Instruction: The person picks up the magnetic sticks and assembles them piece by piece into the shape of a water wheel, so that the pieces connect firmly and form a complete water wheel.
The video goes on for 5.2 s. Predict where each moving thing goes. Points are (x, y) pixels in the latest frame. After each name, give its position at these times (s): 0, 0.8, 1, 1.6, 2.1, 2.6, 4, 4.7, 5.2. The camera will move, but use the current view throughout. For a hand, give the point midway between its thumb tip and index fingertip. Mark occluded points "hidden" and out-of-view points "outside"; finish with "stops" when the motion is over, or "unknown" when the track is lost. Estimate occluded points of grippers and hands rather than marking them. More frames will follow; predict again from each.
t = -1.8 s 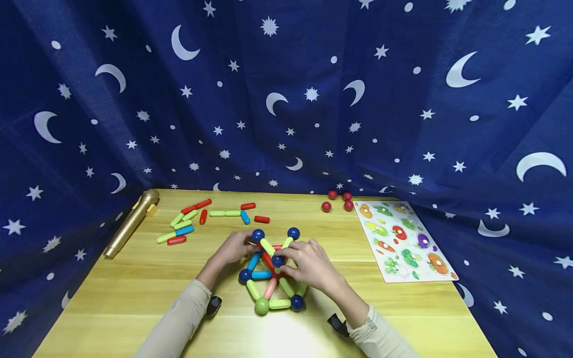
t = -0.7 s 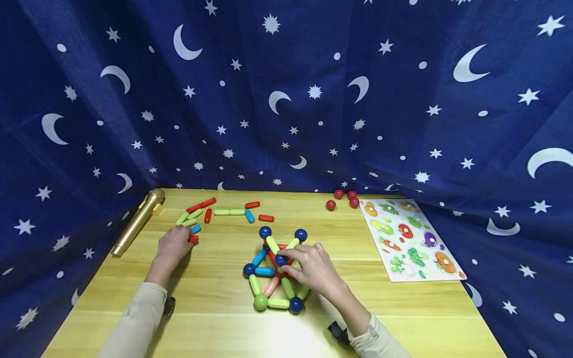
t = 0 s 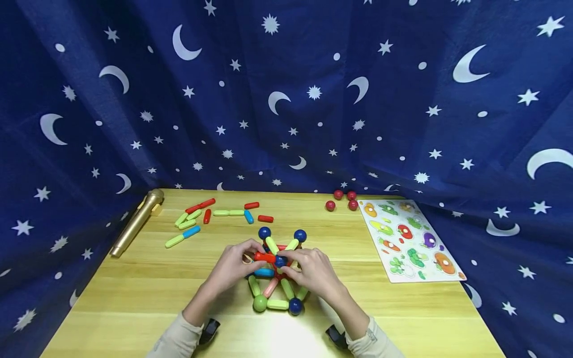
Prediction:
light green magnetic stick: (174, 241) (179, 237) (183, 235) hidden hidden hidden (243, 260) (246, 265) (246, 268)
blue magnetic stick: (191, 232) (191, 232) (193, 229) (196, 228) (202, 230) (205, 233) stops
left hand: (270, 262) (188, 235) (189, 235) (194, 231) (208, 234) (208, 238) (256, 271) (253, 276) (254, 276)
right hand: (284, 266) (284, 265) (284, 265) (283, 265) (282, 265) (283, 265) (282, 265) (305, 225) (334, 213)

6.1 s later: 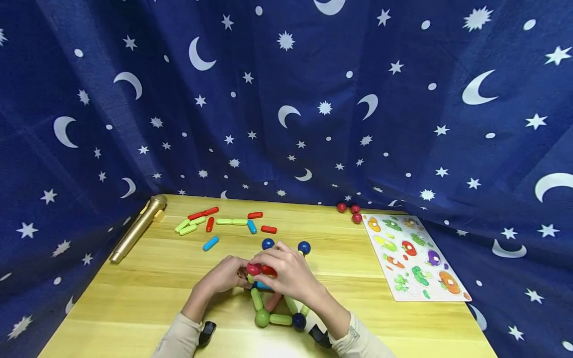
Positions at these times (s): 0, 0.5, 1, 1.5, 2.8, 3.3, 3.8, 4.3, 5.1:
red magnetic stick: (269, 271) (269, 271) (269, 271) (266, 263) (267, 265) (270, 260) stops
light green magnetic stick: (251, 278) (250, 276) (250, 275) (254, 264) (253, 266) (259, 258) hidden hidden hidden
blue magnetic stick: (210, 243) (210, 243) (210, 243) (210, 243) (235, 253) (245, 250) (263, 267) (261, 271) (261, 266)
red magnetic ball: (253, 268) (248, 270) (249, 265) (253, 254) (253, 255) (261, 247) stops
left hand: (258, 286) (256, 285) (255, 282) (242, 257) (242, 258) (253, 256) (267, 274) (267, 275) (216, 238)
right hand: (257, 273) (250, 274) (306, 254) (313, 266) (316, 279) (314, 285) stops

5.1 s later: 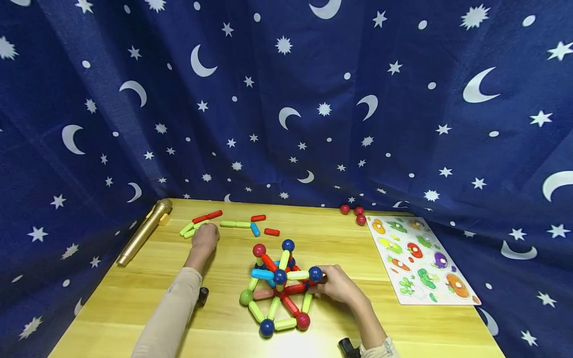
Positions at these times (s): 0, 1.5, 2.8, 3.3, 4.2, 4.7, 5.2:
red magnetic ball: (361, 220) (361, 220) (271, 235) (244, 259) (253, 266) stops
left hand: (219, 240) (252, 291) (254, 284) (254, 283) (255, 281) (254, 281) (239, 265)

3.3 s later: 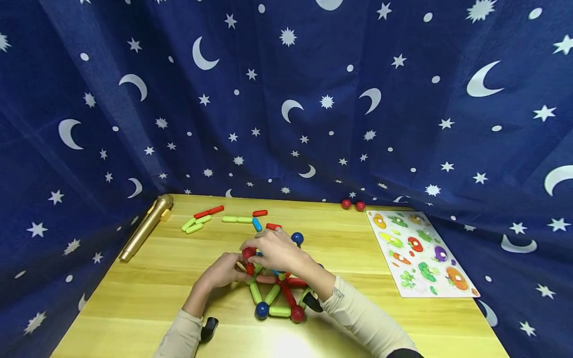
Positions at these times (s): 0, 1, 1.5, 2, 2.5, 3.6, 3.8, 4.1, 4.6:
red magnetic stick: (250, 268) (255, 264) (257, 261) (280, 271) stops
red magnetic ball: (249, 254) (272, 261) stops
light green magnetic stick: (194, 228) (194, 228) (194, 228) (194, 228) hidden (256, 241) (262, 242) (267, 250) (265, 252)
left hand: (257, 277) (257, 276) (257, 275) (242, 260) unknown
right hand: (249, 260) (311, 268) (314, 272) (319, 287) (324, 285) (325, 284) (324, 284) (325, 284) (326, 269)

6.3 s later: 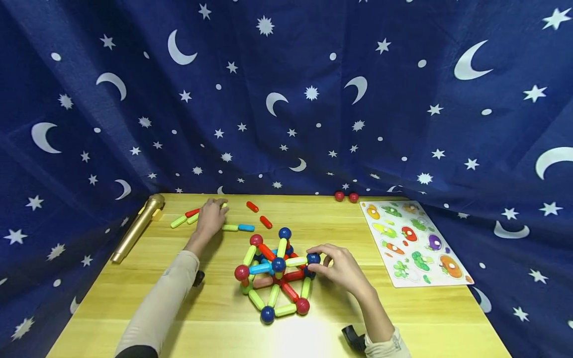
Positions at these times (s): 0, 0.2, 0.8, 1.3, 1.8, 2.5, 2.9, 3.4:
blue magnetic stick: (261, 268) (261, 268) (261, 268) (261, 268) (271, 277) (272, 270) stops
red magnetic ball: (256, 241) (256, 241) (256, 241) (256, 241) (254, 251) (257, 261) stops
red magnetic ball: (242, 272) (242, 272) (242, 272) (242, 272) (254, 286) stops
light green magnetic stick: (249, 256) (249, 256) (249, 256) (249, 256) (255, 267) (260, 270) stops
light green magnetic stick: (223, 206) (254, 211) (273, 237) (269, 242) stops
light green magnetic stick: (230, 228) hidden hidden hidden (233, 228) (266, 220) (290, 214) (298, 234)
left hand: (235, 207) (262, 212) (284, 239) (271, 224) (238, 233) unknown
right hand: (313, 263) (313, 263) (312, 264) (312, 264) (319, 249) (315, 245) stops

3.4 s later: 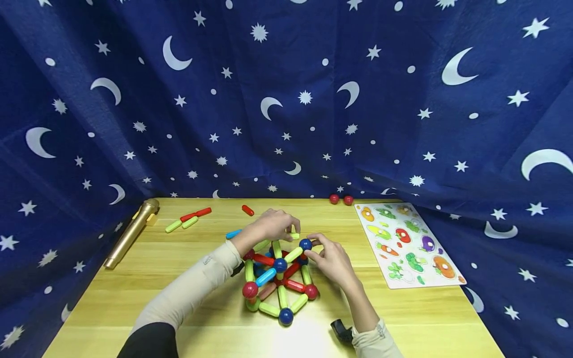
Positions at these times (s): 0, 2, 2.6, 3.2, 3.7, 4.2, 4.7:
magnetic stick and ball water wheel: (281, 276) (269, 267) (269, 268) (272, 275) (271, 276) (272, 267) (275, 271)
red magnetic stick: (264, 260) (264, 260) (272, 263) (277, 270) (277, 271) (278, 277) (279, 293)
blue magnetic stick: (266, 277) (266, 277) (268, 248) (274, 254) (277, 257) (280, 260) (282, 275)
red magnetic ball: (248, 255) (248, 255) (262, 280) (273, 285) (278, 290) (276, 298) (275, 307)
red magnetic ball: (250, 290) (250, 290) (302, 248) (305, 253) (304, 253) (309, 258) (314, 276)
light green magnetic stick: (250, 271) (250, 271) (270, 264) (281, 267) (285, 271) (286, 278) (286, 291)
light green magnetic stick: (261, 246) (261, 246) (269, 278) (274, 288) (274, 288) (272, 295) (274, 309)
light green magnetic stick: (293, 236) (243, 262) (244, 262) (246, 274) (245, 275) (244, 277) (245, 295)
right hand: (312, 247) (315, 242) (305, 246) (315, 267) (314, 272) (310, 262) (311, 254)

